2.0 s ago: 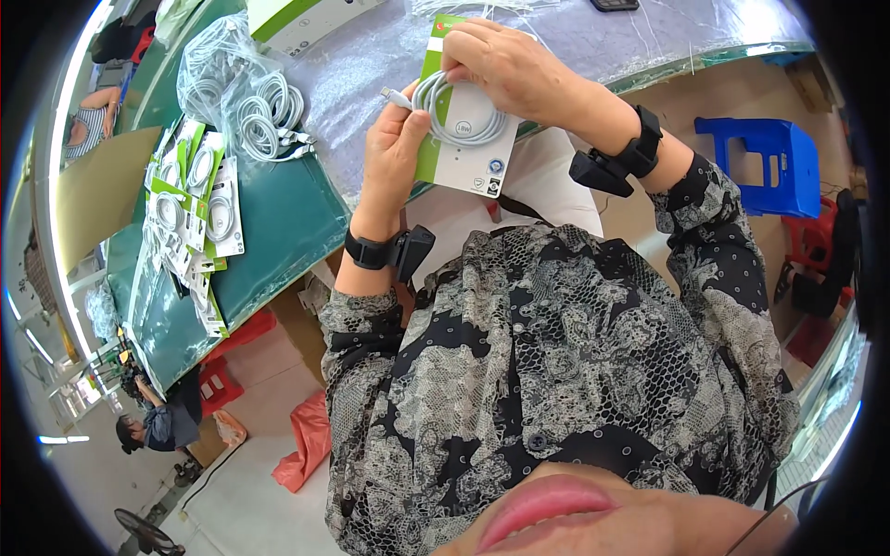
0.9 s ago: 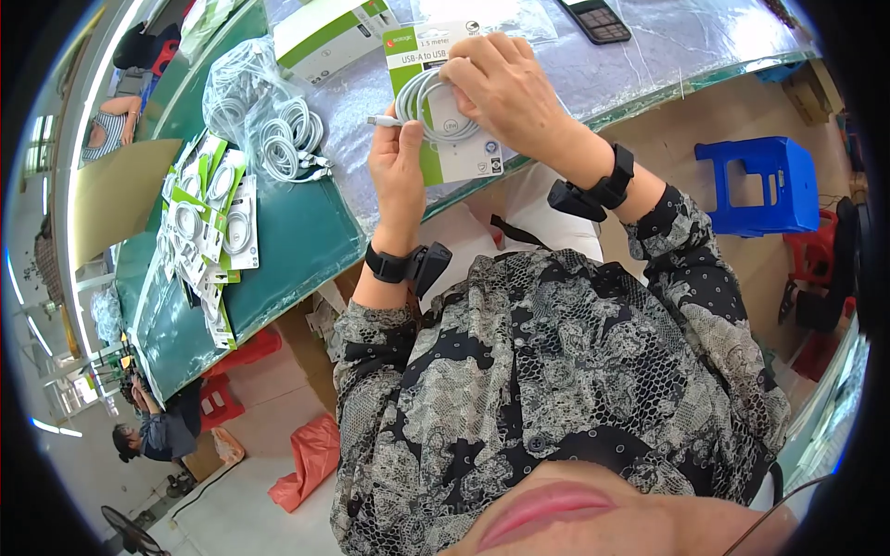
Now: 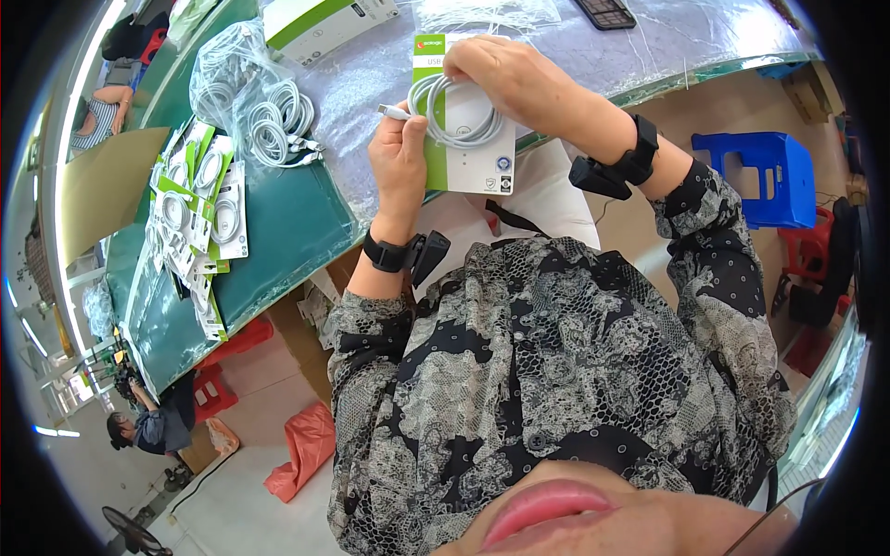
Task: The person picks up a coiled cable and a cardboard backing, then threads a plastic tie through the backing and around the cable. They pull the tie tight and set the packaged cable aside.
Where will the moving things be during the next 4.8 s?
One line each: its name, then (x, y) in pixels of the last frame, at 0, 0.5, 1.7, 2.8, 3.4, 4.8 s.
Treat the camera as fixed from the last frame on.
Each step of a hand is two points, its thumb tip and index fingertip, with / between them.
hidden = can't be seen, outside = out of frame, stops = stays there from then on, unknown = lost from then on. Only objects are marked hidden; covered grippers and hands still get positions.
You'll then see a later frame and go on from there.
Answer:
green and white cardboard backing: (464, 115) (441, 93) (460, 95) (451, 91) (464, 107) (422, 59)
coiled white USB cable: (455, 110) (435, 94) (464, 94) (465, 96) (483, 116) (445, 72)
left hand: (416, 114)/(420, 100) (403, 110)/(406, 99) (435, 119)/(438, 98) (421, 114)/(427, 94) (429, 114)/(430, 95) (404, 118)/(388, 109)
right hand: (467, 84)/(459, 67) (473, 87)/(471, 36) (470, 128)/(466, 110) (516, 94)/(497, 83) (513, 121)/(513, 113) (486, 51)/(453, 66)

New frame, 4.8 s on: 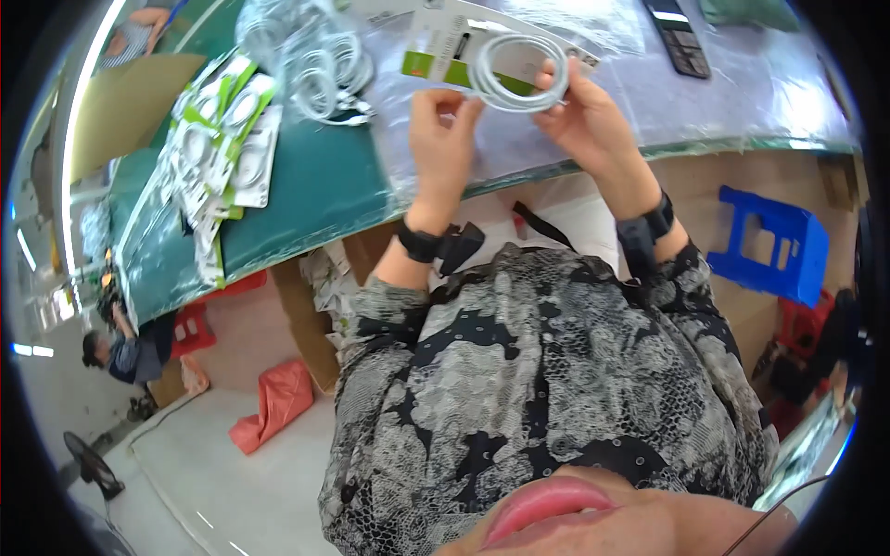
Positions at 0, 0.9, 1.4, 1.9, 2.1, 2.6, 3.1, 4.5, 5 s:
green and white cardboard backing: (498, 53) (518, 78) (527, 121) (535, 103) (523, 108) (490, 109) (511, 114) (481, 122) (502, 114)
coiled white USB cable: (519, 72) (519, 113) (525, 159) (520, 150) (520, 149) (516, 150) (519, 154) (526, 138) (508, 109)
left hand: (460, 106)/(445, 93) (500, 150)/(503, 143) (497, 153)/(487, 128) (470, 121)/(476, 120) (449, 115)/(448, 108) (452, 179)/(465, 170) (483, 172)/(491, 159) (480, 186)/(472, 153) (498, 143)/(500, 119)
right hand: (564, 62)/(529, 68) (562, 96)/(532, 93) (548, 126)/(550, 139) (545, 117)/(545, 133) (541, 125)/(545, 134) (543, 124)/(541, 125) (546, 132)/(543, 138) (585, 113)/(533, 118) (517, 144)/(506, 126)

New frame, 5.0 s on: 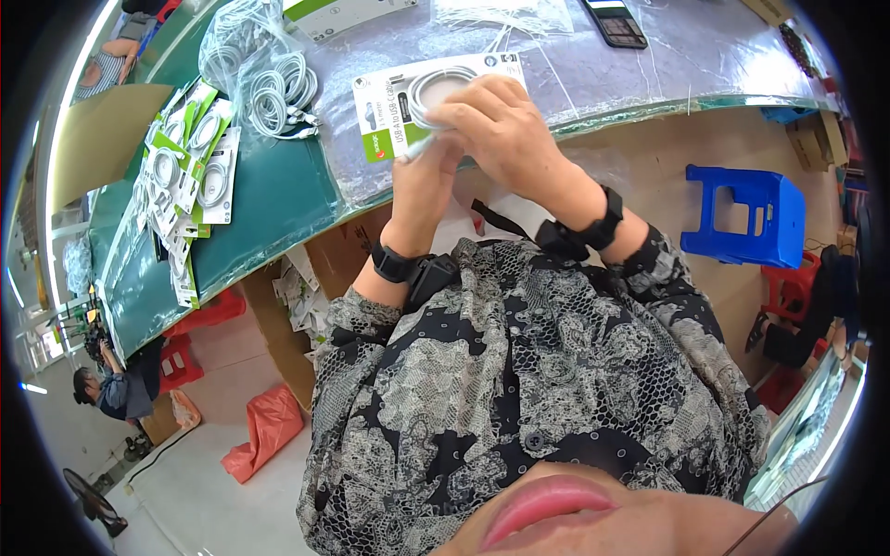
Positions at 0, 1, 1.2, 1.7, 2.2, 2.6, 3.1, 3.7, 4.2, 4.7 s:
green and white cardboard backing: (439, 106) (419, 96) (419, 94) (428, 101) (414, 99) (413, 77) (416, 92) (403, 101) (398, 116) (414, 97)
coiled white USB cable: (445, 100) (438, 84) (439, 79) (445, 92) (439, 93) (435, 69) (441, 82) (432, 92) (402, 109) (414, 92)
left hand: (441, 134)/(442, 112) (420, 117)/(408, 88) (419, 113)/(411, 86) (428, 128)/(430, 106) (415, 123)/(416, 104) (406, 94)/(411, 75) (403, 105)/(402, 86) (402, 116)/(392, 95) (375, 130)/(363, 110) (386, 112)/(379, 95)
right hand: (453, 130)/(440, 113) (459, 119)/(440, 66) (462, 109)/(448, 72) (460, 124)/(453, 108) (460, 115)/(458, 102) (447, 95)/(452, 83) (455, 109)/(458, 93) (437, 120)/(439, 87) (513, 58)/(512, 45) (508, 49)/(502, 50)

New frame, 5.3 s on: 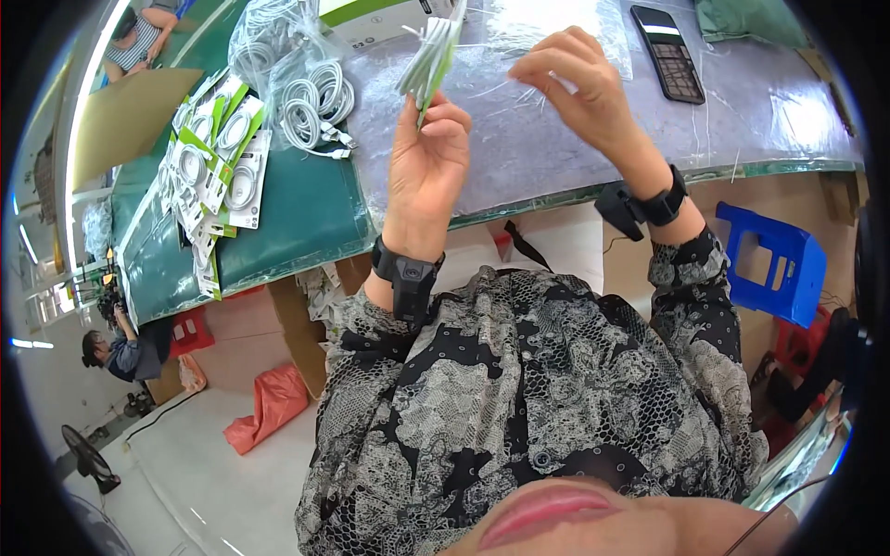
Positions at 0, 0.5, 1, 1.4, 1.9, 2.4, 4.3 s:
green and white cardboard backing: (439, 56) (379, 60) (403, 57) (410, 52) (441, 72) (452, 88) (537, 196)
coiled white USB cable: (423, 61) (407, 63) (389, 65) (396, 64) (440, 67) (482, 86) hidden
white plastic tie: (489, 89) (431, 114) (437, 114) (441, 112) (447, 127) (486, 130) hidden
left hand: (402, 98)/(427, 79) (387, 105)/(415, 78) (399, 109)/(417, 84) (402, 107)/(423, 83) (417, 109)/(434, 89) (436, 129)/(441, 99) (502, 200)/(517, 182)
right hand: (529, 75)/(522, 71) (480, 105)/(481, 100) (476, 110)/(475, 106) (475, 112)/(474, 108) (519, 135)/(514, 118) (499, 144)/(490, 144) (492, 136)/(458, 132)

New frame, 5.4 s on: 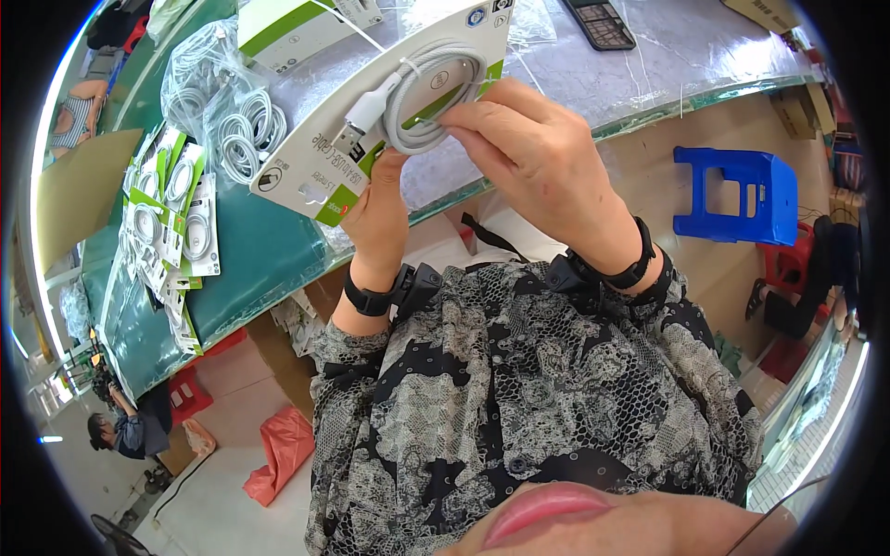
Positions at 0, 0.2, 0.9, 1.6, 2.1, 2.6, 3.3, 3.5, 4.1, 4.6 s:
green and white cardboard backing: (396, 108) (405, 118) (389, 115) (416, 117) (416, 113) (370, 101) (378, 109) (382, 105) (375, 112) (424, 106)
coiled white USB cable: (431, 97) (439, 109) (429, 100) (426, 115) (436, 103) (401, 87) (413, 104) (416, 105) (404, 106) (432, 100)
white plastic tie: (442, 125) (441, 128) (443, 145) (418, 161) (424, 146) (398, 122) (412, 137) (411, 137) (402, 132) (418, 136)
left hand: (389, 149)/(386, 129) (408, 159)/(395, 137) (386, 149)/(363, 127) (379, 156)/(376, 122) (384, 136)/(387, 109) (358, 123)/(352, 104) (368, 120)/(379, 115) (371, 121)/(373, 115) (358, 122)/(372, 111) (375, 126)/(395, 104)
right hand: (464, 130)/(450, 114) (466, 139)/(455, 118) (497, 126)/(503, 108) (440, 145)/(426, 116) (447, 129)/(433, 96) (466, 102)/(462, 73) (422, 140)/(401, 108) (416, 142)/(400, 100) (420, 129)/(399, 108) (451, 129)/(436, 102)

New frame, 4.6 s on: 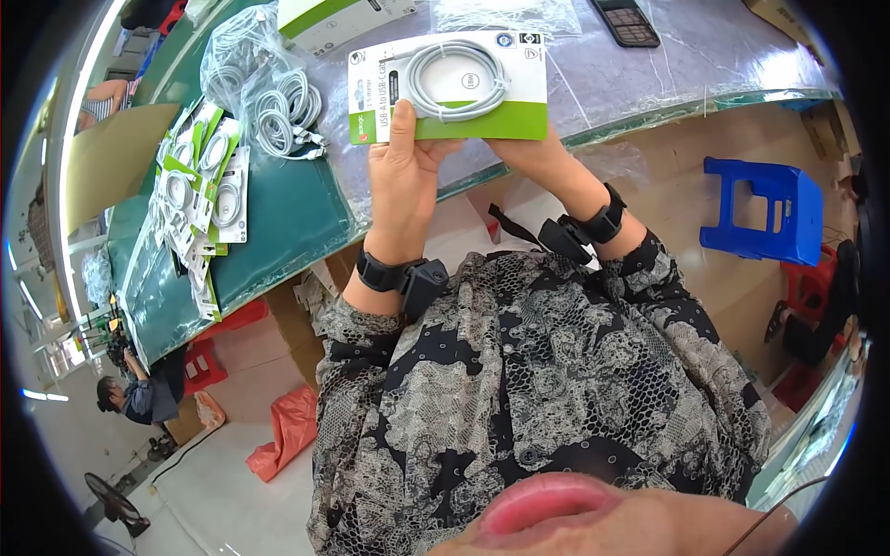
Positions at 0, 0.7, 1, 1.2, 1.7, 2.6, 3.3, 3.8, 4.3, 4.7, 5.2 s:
green and white cardboard backing: (448, 86) (420, 75) (440, 87) (380, 62) (418, 33) (418, 47) (396, 105) (392, 98) (377, 65) (358, 45) (365, 46)
coiled white USB cable: (456, 81) (454, 82) (469, 92) (426, 71) (450, 53) (437, 67) (431, 117) (410, 120) (365, 66) hidden hidden
white plastic tie: (441, 113) hidden hidden hidden hidden hidden hidden hidden hidden (413, 54) (409, 56)
white plastic tie: hidden hidden hidden hidden hidden hidden (498, 44) (491, 53) (477, 39) (408, 61) (406, 61)
left hand: (400, 101)/(420, 83) (393, 106)/(398, 94) (427, 115)/(417, 101) (386, 93)/(382, 88) (410, 82)/(392, 64) (441, 86)/(432, 63) (438, 134)/(425, 110) (415, 142)/(396, 118) (376, 97)/(381, 72) (361, 81)/(375, 72) (368, 82)/(383, 73)
right hand: (474, 111)/(461, 84) (522, 70)/(514, 46) (478, 90)/(470, 59) (449, 64)/(445, 34) (471, 60)/(467, 33) (456, 73)/(468, 38) (437, 117)/(437, 70) (506, 39)/(501, 31) (485, 26)/(480, 24) (460, 62)/(453, 57) (451, 63)/(446, 58)

